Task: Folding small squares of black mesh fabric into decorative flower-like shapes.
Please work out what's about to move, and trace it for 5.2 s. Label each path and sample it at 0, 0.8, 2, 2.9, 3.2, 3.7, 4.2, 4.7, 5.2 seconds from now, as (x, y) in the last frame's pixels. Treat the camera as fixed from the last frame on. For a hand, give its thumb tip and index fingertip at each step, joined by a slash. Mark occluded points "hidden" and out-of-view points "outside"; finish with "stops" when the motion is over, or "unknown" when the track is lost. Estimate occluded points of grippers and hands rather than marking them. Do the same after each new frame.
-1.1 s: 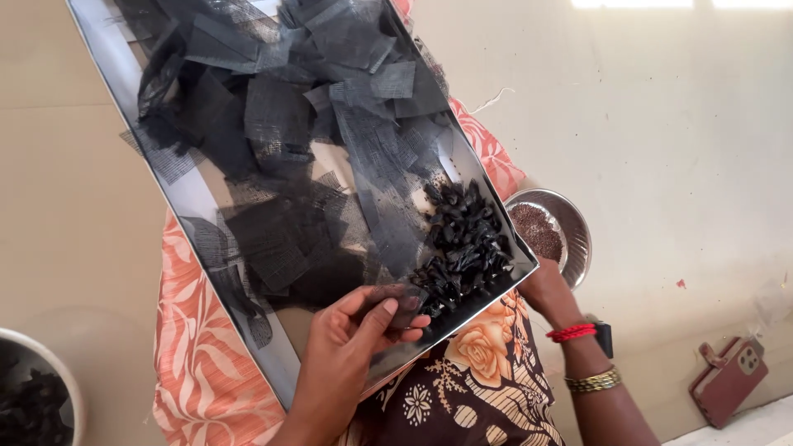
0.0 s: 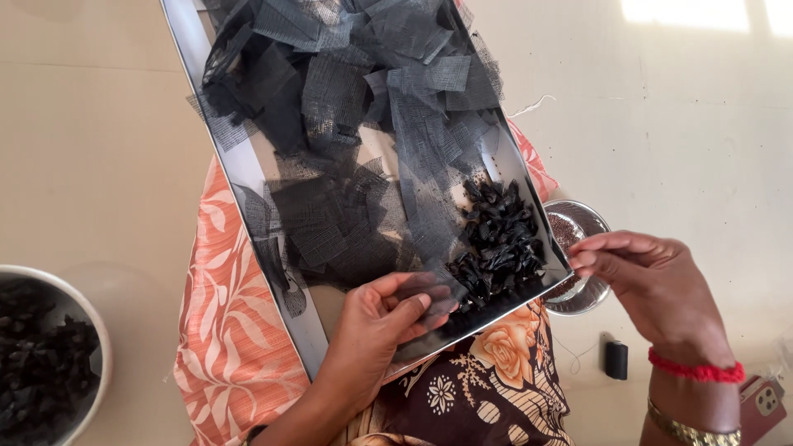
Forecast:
small black mesh square: (424, 300) (434, 310) (442, 311) (448, 307) (445, 305) (454, 304) (459, 304) (459, 303) (446, 303)
left hand: (425, 297)/(437, 282) (434, 308)/(456, 300) (432, 309)/(452, 298) (433, 301)/(440, 298) (433, 301)/(441, 298) (431, 304)/(447, 298) (430, 309)/(447, 304) (430, 304)/(448, 301) (427, 303)/(444, 296)
right hand: (595, 251)/(585, 243) (467, 305)/(450, 297) (581, 255)/(572, 239) (465, 299)/(455, 290) (464, 299)/(455, 289) (475, 294)/(459, 289) (481, 303)/(465, 291) (484, 318)/(461, 300) (471, 307)/(459, 292)

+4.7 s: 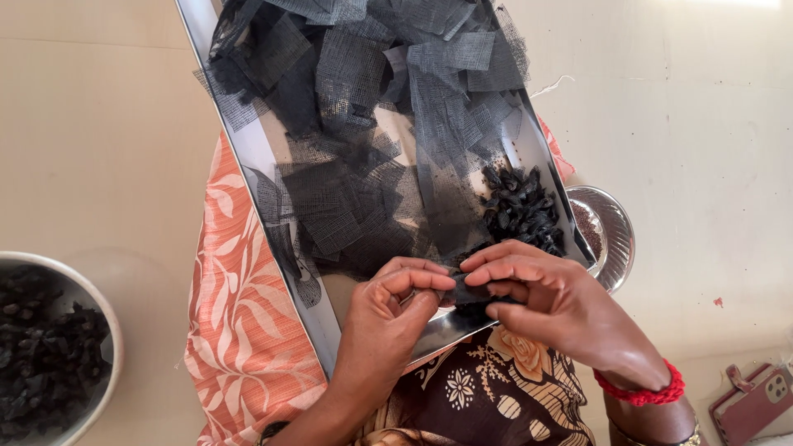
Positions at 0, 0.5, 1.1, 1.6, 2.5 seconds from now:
left hand: (436, 291)/(454, 288) (433, 290)/(450, 282) (433, 283)/(446, 271) (441, 288)/(450, 279) (457, 298)/(459, 285)
right hand: (492, 305)/(468, 287) (478, 294)/(466, 279) (484, 287)/(473, 275) (480, 291)/(467, 280) (477, 291)/(469, 278)

